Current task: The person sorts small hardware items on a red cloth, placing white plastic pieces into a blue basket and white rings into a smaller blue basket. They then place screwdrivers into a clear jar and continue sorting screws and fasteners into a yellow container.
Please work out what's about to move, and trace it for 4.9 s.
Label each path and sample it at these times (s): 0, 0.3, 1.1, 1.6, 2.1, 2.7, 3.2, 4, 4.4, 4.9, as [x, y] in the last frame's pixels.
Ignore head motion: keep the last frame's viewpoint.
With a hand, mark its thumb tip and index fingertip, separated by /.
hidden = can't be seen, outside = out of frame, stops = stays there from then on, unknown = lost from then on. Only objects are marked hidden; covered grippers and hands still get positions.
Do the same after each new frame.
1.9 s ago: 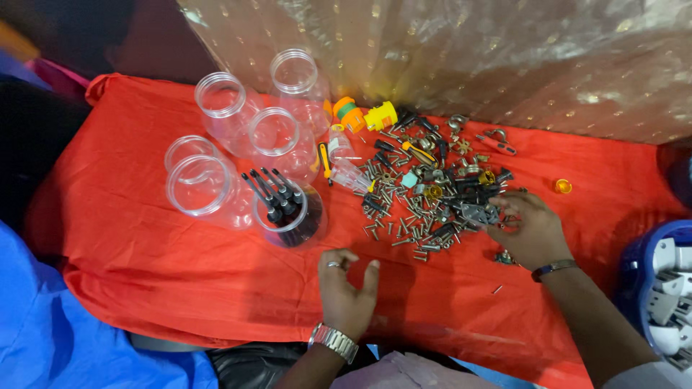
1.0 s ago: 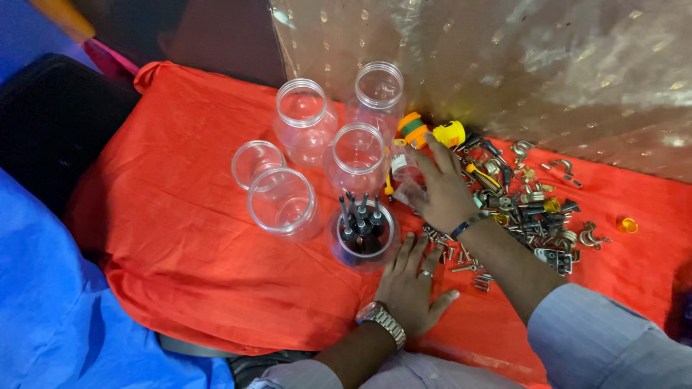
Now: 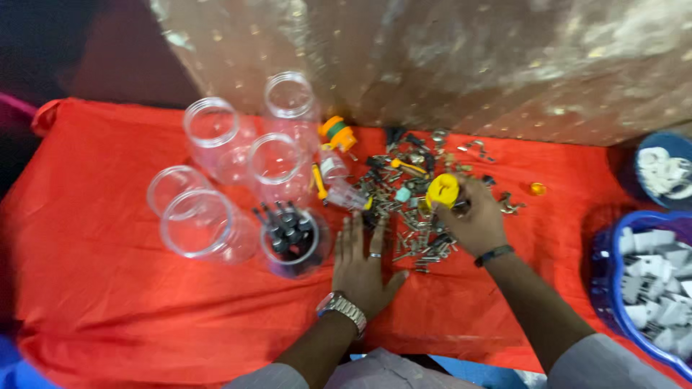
yellow cylindrical bit holder: [442, 191] [525, 233] [618, 269] [619, 274] [566, 265] [425, 264] [387, 248] [392, 244] stops
grey plastic bracket: [483, 229] [483, 229] [483, 229] [483, 229] [483, 229] [483, 229] [483, 229] [508, 226] [506, 233] [506, 233]
left hand: [407, 274]/[377, 218] [452, 255]/[424, 212] [505, 251]/[477, 209] [513, 256]/[488, 216] [539, 292]/[526, 234] [441, 285]/[421, 259] [408, 259]/[375, 240] [403, 261]/[378, 234] stops
right hand: [437, 205]/[450, 176] [522, 253]/[537, 216] [609, 287]/[638, 252] [614, 293]/[638, 260] [560, 285]/[581, 254] [456, 303]/[468, 257] [452, 283]/[452, 260] [471, 251]/[475, 244] [434, 239]/[440, 202] [459, 239]/[458, 234]

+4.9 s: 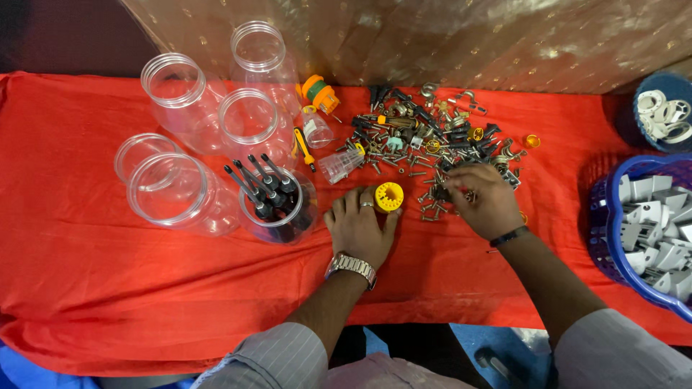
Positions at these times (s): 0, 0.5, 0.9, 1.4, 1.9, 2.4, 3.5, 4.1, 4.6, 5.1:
small metal screwdriver bit: hidden hidden hidden hidden [405, 188] [389, 195] hidden hidden hidden hidden
small metal screwdriver bit: hidden hidden hidden hidden hidden hidden hidden hidden [403, 161] [394, 190]
left hand: [396, 213]/[370, 188] [395, 210]/[369, 188] [395, 208]/[368, 186] [397, 209]/[368, 182] [388, 208]/[366, 179] [389, 209]/[367, 181] [386, 207]/[363, 177] stops
right hand: [451, 189]/[450, 184] [412, 190]/[406, 178] [414, 178]/[417, 175] [416, 180]/[420, 175] [414, 189]/[410, 182] [397, 199]/[401, 195] [425, 167]/[424, 165] [392, 173]/[387, 162] [408, 169]/[413, 167] [402, 193]/[400, 184]

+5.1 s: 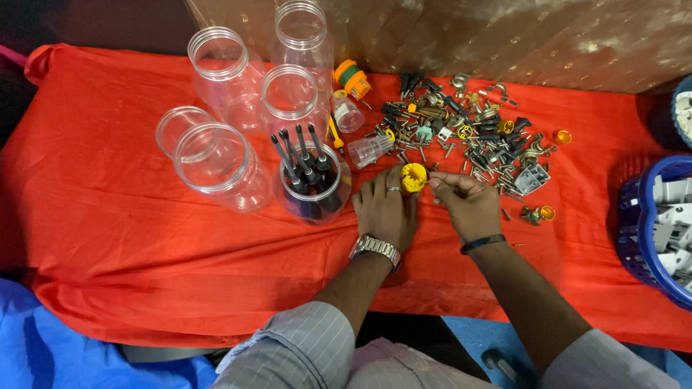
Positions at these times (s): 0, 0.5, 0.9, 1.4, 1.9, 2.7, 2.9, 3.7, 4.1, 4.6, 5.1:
right hand: [435, 184]/[433, 176] [431, 184]/[432, 177] [451, 174]/[448, 171] [474, 164]/[470, 160] [437, 177]/[435, 167] [439, 182]/[435, 173] [468, 170]/[485, 148] [494, 155]/[488, 151] [484, 156]/[485, 155] [488, 160]/[489, 151] [477, 177]/[481, 177]

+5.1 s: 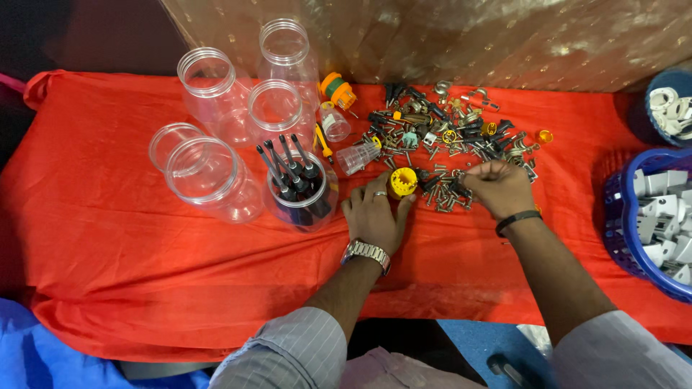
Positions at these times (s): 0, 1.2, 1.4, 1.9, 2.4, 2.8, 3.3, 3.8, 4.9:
small metal screwdriver bit: [461, 175] [414, 186] hidden hidden hidden hidden hidden hidden hidden
left hand: [411, 196]/[386, 171] [404, 198]/[388, 168] [405, 197]/[388, 167] [400, 198]/[388, 167] [407, 200]/[388, 168] [395, 200]/[384, 167] [395, 198]/[384, 166] [401, 198]/[382, 167] [407, 195]/[382, 168]
right hand: [465, 178]/[469, 178] [421, 188]/[421, 178] [432, 186]/[429, 174] [459, 151]/[469, 152] [461, 169]/[468, 158] [434, 179]/[432, 171] [418, 184]/[419, 174] [451, 163]/[452, 157] [432, 168]/[429, 160]

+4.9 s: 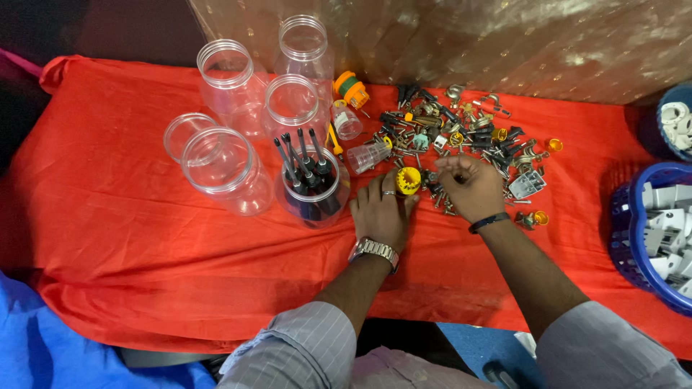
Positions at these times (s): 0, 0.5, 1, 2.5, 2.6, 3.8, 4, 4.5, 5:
small metal screwdriver bit: [437, 169] [422, 182] [419, 182] hidden hidden hidden hidden hidden hidden
right hand: [441, 172]/[439, 164] [431, 181]/[430, 173] [428, 187]/[430, 178] [455, 178]/[456, 180] [454, 181]/[458, 180] [415, 184]/[418, 175] [414, 184]/[414, 176] [415, 185]/[418, 179] [417, 186]/[420, 175]

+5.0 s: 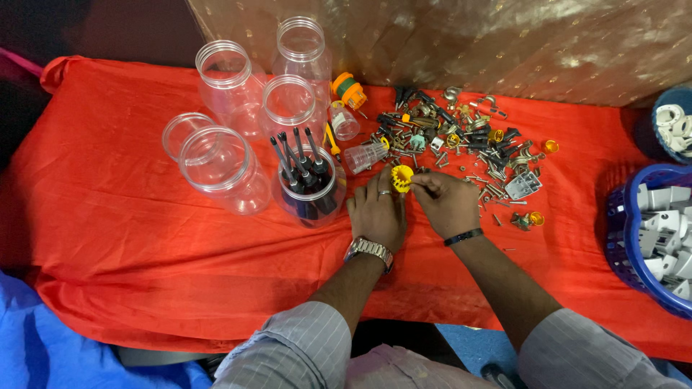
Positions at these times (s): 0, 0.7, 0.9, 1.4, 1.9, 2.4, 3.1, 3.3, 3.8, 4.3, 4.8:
small metal screwdriver bit: hidden hidden hidden [466, 170] [413, 181] [409, 184] hidden hidden hidden hidden hidden
right hand: [415, 186]/[417, 176] [483, 172]/[483, 168] [475, 181]/[472, 175] [470, 172]/[474, 169] [420, 185]/[418, 176] [414, 186]/[418, 176] [472, 187]/[485, 183] [476, 187]/[487, 182] [428, 208]/[436, 190] [427, 199]/[431, 185] [445, 172]/[445, 166]

